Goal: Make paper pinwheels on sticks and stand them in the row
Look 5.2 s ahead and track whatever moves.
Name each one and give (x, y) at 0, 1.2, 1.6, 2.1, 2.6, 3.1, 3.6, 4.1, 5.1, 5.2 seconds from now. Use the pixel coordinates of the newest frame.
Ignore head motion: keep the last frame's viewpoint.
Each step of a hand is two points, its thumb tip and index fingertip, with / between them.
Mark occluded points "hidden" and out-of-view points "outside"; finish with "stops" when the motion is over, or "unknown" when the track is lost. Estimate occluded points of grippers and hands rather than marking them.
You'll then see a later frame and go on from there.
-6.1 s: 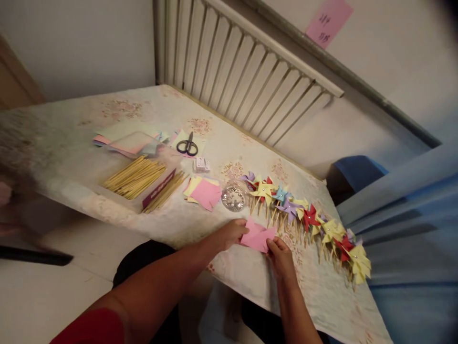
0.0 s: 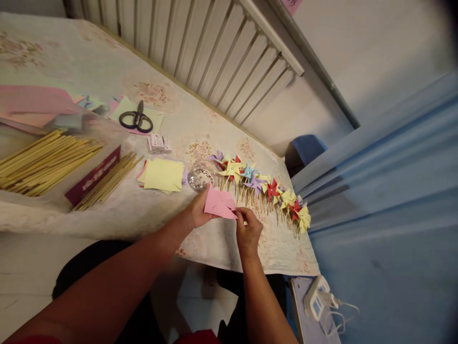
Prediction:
pink slit paper square: (220, 203) (223, 214) (223, 220) (228, 218) (226, 215) (224, 213) (223, 211) (222, 215) stops
left hand: (212, 184)/(227, 193) (226, 200)/(232, 197) (231, 202)/(236, 204) (226, 209)/(230, 206) (229, 214)/(229, 209) (227, 213)/(226, 204) (226, 211)/(223, 203) (222, 215)/(221, 209) (215, 212)/(215, 208) (215, 211)/(216, 207)
right hand: (240, 212)/(235, 210) (237, 213)/(235, 215) (234, 214)/(233, 216) (238, 213)/(237, 216) (232, 216)/(232, 215) (230, 215)/(229, 216) (229, 217)/(229, 220) (229, 220)/(229, 223) (226, 224)/(226, 221) (225, 225)/(226, 221)

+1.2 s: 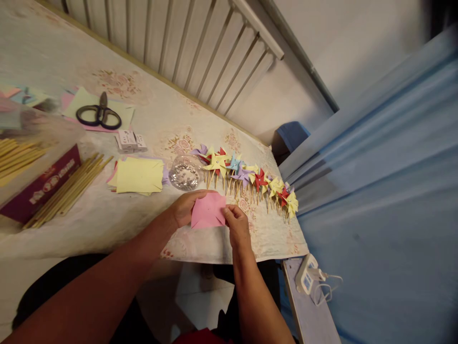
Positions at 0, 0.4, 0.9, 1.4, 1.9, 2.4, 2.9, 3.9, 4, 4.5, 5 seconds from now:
left hand: (210, 196)/(217, 192) (216, 198)/(221, 199) (212, 206)/(216, 203) (215, 211)/(216, 205) (214, 210)/(212, 201) (213, 208)/(209, 200) (209, 212)/(208, 207) (201, 210)/(201, 206) (200, 209)/(202, 204) (205, 204)/(204, 200) (205, 208)/(206, 202)
right hand: (224, 208)/(222, 210) (220, 210)/(220, 212) (225, 208)/(225, 211) (219, 212)/(219, 211) (217, 212)/(217, 212) (216, 214)/(217, 216) (216, 217)/(217, 220) (214, 220)/(214, 217) (213, 221)/(214, 217) (213, 218)/(215, 216) (217, 215)/(219, 212)

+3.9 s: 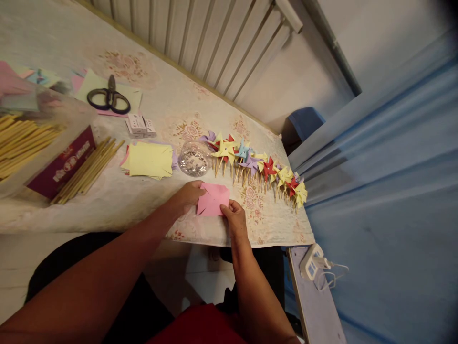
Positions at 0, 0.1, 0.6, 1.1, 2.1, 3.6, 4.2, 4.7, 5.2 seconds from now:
pink slit paper square: (213, 199) (214, 198) (218, 193) (221, 196) (224, 197) stops
left hand: (209, 194)/(209, 191) (209, 193)/(210, 189) (213, 189)/(212, 185) (213, 193)/(214, 187) (214, 199)/(218, 188) (218, 199)/(211, 200) (218, 199)/(212, 202) (221, 196)/(213, 198) (217, 196)/(213, 197)
right hand: (221, 205)/(222, 202) (220, 206)/(222, 203) (221, 203)/(222, 201) (225, 200)/(226, 197) (226, 199)/(229, 192) (220, 201)/(221, 196) stops

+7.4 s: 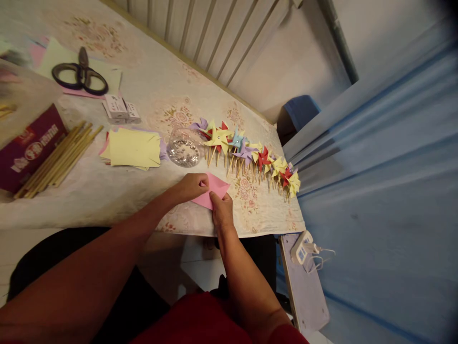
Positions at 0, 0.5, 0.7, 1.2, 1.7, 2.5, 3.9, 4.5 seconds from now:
right hand: (211, 192)/(211, 190) (212, 192)/(213, 188) (212, 193)/(213, 188) (211, 192)/(212, 188) (213, 195)/(213, 190) (215, 195)/(223, 183) (212, 192)/(211, 194) (211, 190)/(211, 194)

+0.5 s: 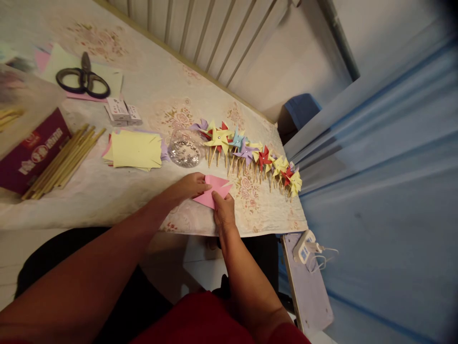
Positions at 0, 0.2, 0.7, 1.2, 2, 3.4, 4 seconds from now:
right hand: (212, 192)/(213, 188) (212, 192)/(213, 188) (212, 192)/(213, 188) (213, 194)/(214, 189) (216, 195)/(223, 183) (212, 192)/(212, 194) (211, 190)/(212, 194)

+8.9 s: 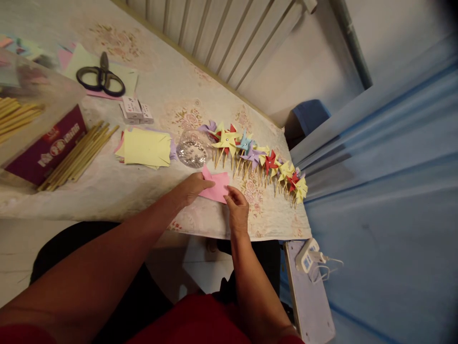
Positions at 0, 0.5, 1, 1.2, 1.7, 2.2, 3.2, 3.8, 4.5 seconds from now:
left hand: (217, 185)/(216, 186) (217, 186)/(215, 186) (218, 189)/(215, 189) (218, 188)/(215, 188) (217, 187)/(212, 188) (217, 187)/(215, 187) (216, 190)/(214, 189) (215, 189)/(213, 189) (213, 197)/(212, 197)
right hand: (225, 195)/(228, 187) (219, 198)/(218, 192) (219, 193)/(217, 196) (219, 193)/(218, 195) (221, 192)/(220, 196) (221, 189)/(218, 193) (219, 190)/(218, 195) (218, 189)/(217, 195) (246, 211)/(242, 210)

